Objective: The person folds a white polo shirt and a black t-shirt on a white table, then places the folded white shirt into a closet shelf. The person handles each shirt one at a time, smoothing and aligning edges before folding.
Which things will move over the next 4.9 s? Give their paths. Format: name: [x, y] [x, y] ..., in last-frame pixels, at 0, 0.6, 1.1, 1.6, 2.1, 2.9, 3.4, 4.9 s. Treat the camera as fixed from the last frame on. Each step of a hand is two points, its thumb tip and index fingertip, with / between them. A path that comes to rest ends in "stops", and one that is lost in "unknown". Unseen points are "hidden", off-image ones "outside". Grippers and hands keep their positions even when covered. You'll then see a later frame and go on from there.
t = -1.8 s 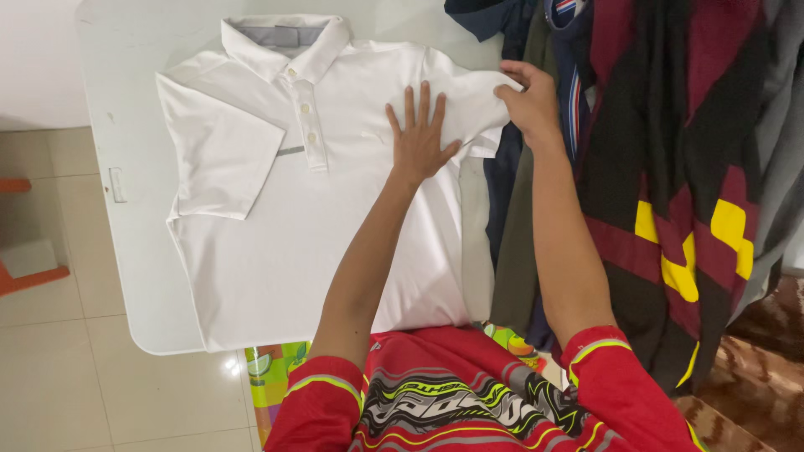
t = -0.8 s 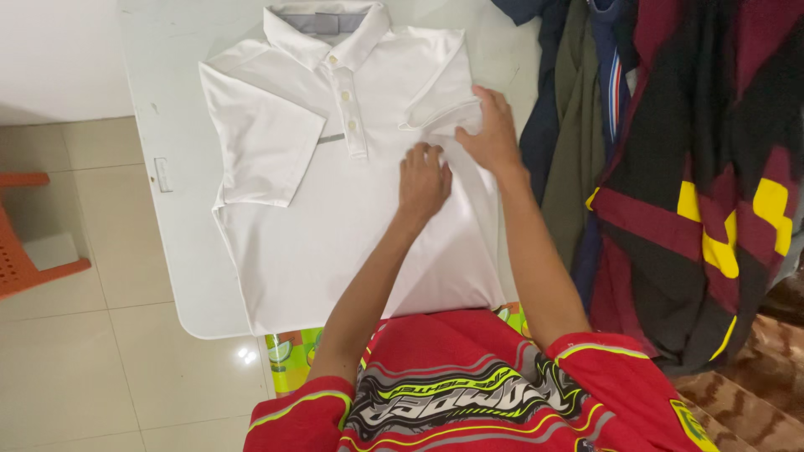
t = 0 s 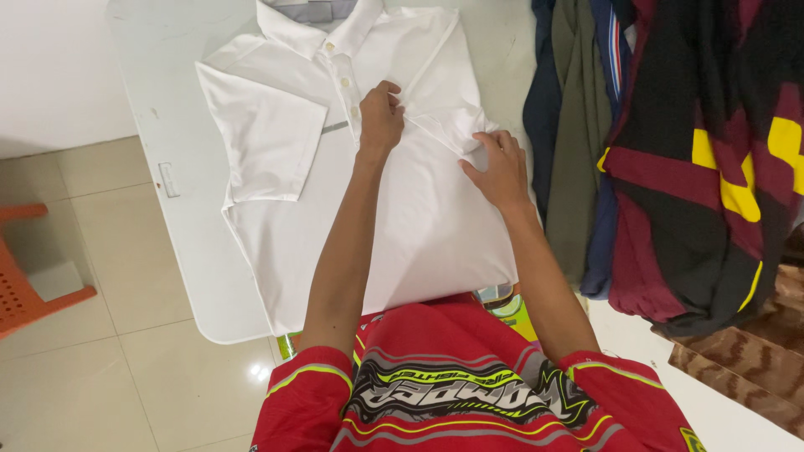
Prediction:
left hand: [403, 105]/[397, 91] [395, 93]/[389, 101] [410, 92]/[407, 96] [405, 85]/[408, 91] [393, 103]/[379, 88] [460, 112]/[452, 99] [441, 16]/[441, 25] [394, 91]/[384, 72]
right hand: [465, 162]/[474, 138] [464, 154]/[472, 143] [451, 53]/[441, 45] [465, 22]/[464, 19] [456, 72]/[452, 44] [491, 141]/[485, 131] [499, 140]/[503, 131] [456, 159]/[454, 154]

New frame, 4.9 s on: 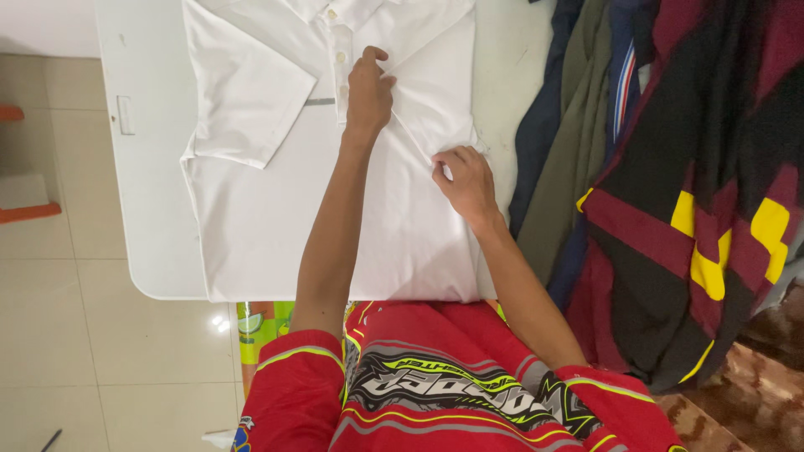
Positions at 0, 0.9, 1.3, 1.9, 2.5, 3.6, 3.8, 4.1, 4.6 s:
white polo shirt: [329, 151] [332, 152] [341, 149] [337, 151] [332, 152] [347, 200] [346, 208] [339, 219] [340, 208]
left hand: [390, 77]/[382, 54] [448, 157]/[424, 101] [486, 186]/[488, 145] [472, 179]/[465, 139] [455, 174]/[448, 132] [228, 280]/[216, 277] [206, 278]/[202, 276] [199, 289]/[186, 281] [284, 263]/[255, 248]
right hand: [436, 165]/[436, 159] [462, 135]/[476, 110] [457, 85]/[469, 52] [397, 91]/[392, 53] [416, 116]/[428, 72] [464, 292]/[481, 290] [468, 291]/[480, 292] [462, 310]/[472, 310] [449, 293]/[460, 293]

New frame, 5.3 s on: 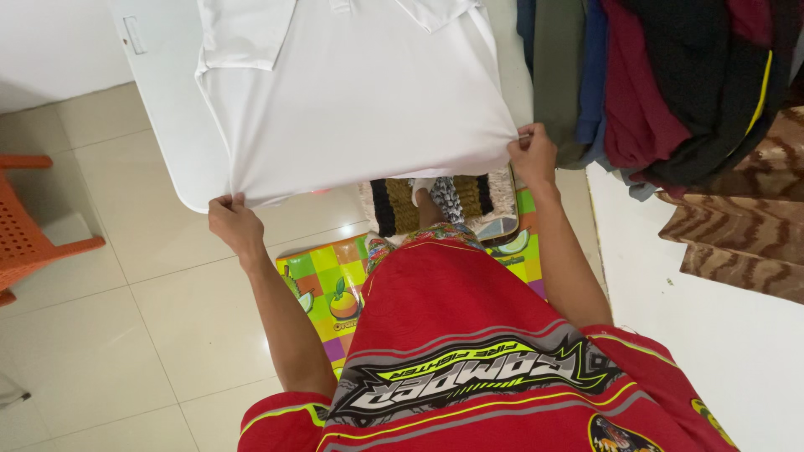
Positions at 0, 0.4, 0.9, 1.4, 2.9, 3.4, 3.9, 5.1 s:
white polo shirt: [364, 82] [358, 81] [353, 58] [349, 60] [372, 129] [355, 76] [343, 29] outside
left hand: [235, 195]/[233, 202] [244, 213]/[223, 203] [329, 126]/[305, 96] [325, 125]/[289, 94] [247, 237]/[242, 232] [196, 120]/[195, 110] [239, 114]/[231, 99] outside
right hand: [513, 143]/[522, 133] [494, 163]/[502, 155] [444, 76]/[457, 33] [437, 132]/[441, 85] [530, 167]/[525, 155] [527, 60]/[534, 31] [478, 62]/[477, 36] outside

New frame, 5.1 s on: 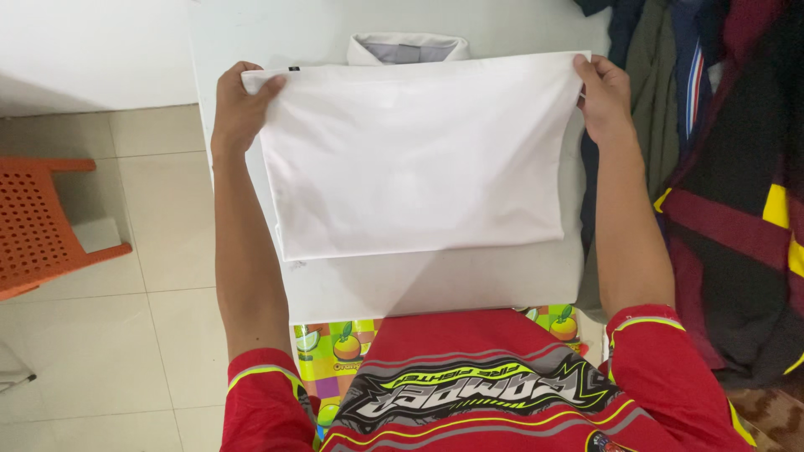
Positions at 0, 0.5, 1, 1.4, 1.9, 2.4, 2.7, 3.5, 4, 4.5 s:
white polo shirt: [417, 153] [410, 136] [412, 130] [410, 138] [413, 196] [418, 197] [417, 191] [416, 188] [416, 188] [414, 195]
left hand: [283, 77]/[267, 79] [258, 37]/[253, 50] [381, 159]/[363, 125] [333, 208]/[303, 180] [338, 270]/[307, 245] [397, 149]/[371, 115] [377, 130]/[359, 103] [388, 123]/[360, 93] [314, 133]/[287, 105] [338, 236]/[309, 211]
right hand: [579, 59]/[571, 62] [568, 37]/[563, 43] [478, 143]/[496, 103] [482, 194]/[503, 153] [498, 239]/[519, 203] [428, 148]/[443, 104] [437, 131]/[448, 92] [432, 124]/[453, 81] [493, 110]/[520, 70] [454, 217]/[471, 180]

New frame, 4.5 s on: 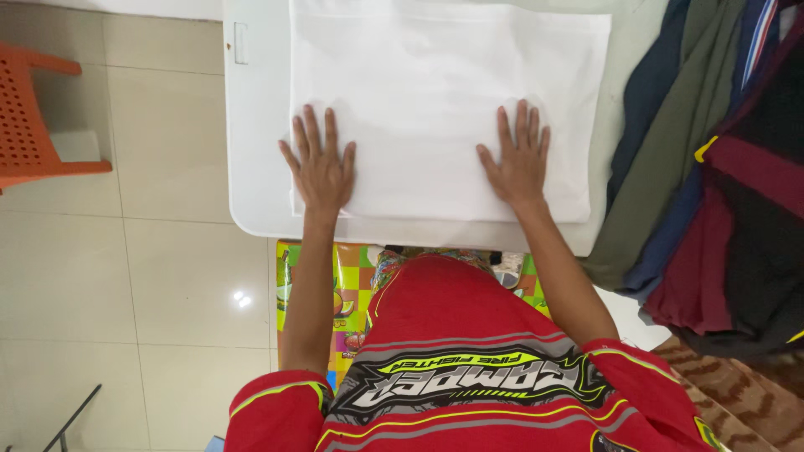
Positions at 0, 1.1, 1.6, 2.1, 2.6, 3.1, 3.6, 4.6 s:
white polo shirt: [442, 113] [443, 134] [446, 125] [446, 123] [443, 116] [444, 104] [445, 100] [431, 80]
left hand: [354, 146]/[326, 112] [355, 191]/[332, 156] [380, 180]/[360, 142] [384, 158]/[360, 125] [425, 67]/[402, 20] outside [459, 63]/[454, 16] [377, 172]/[350, 133]
right hand: [479, 147]/[504, 108] [574, 210]/[588, 197] [532, 180]/[562, 156] [528, 170]/[561, 140] [465, 73]/[496, 26] [481, 32]/outside [451, 130]/[480, 88] [469, 143]/[481, 92]

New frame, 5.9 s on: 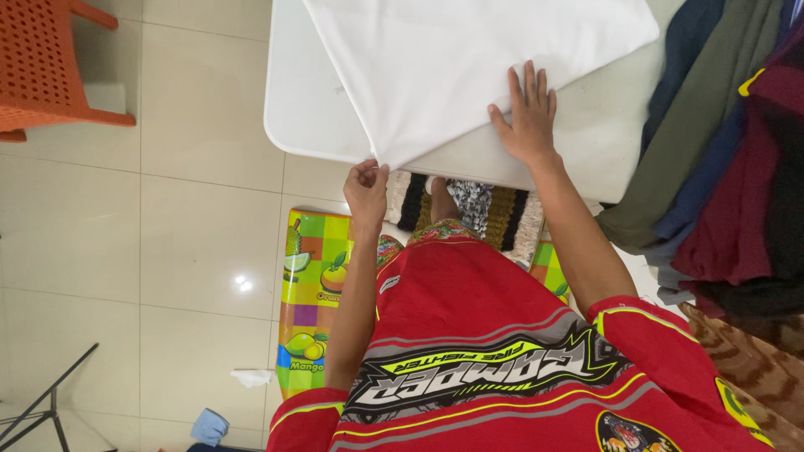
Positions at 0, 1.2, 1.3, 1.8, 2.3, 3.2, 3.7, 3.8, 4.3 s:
white polo shirt: [465, 50] [474, 30] [475, 30] [479, 8] [515, 3] [507, 12] [507, 5] [509, 1] [520, 15]
left hand: [384, 165]/[376, 163] [411, 181]/[414, 134] [428, 155]/[423, 111] [470, 151]/[465, 102] [426, 26]/[394, 10] outside outside outside outside
right hand: [492, 110]/[513, 71] [470, 113]/[481, 73] [511, 80]/[546, 38] [554, 4]/outside outside [584, 41]/[609, 33] [606, 26]/[602, 27] [613, 20]/[610, 18] [671, 2]/outside

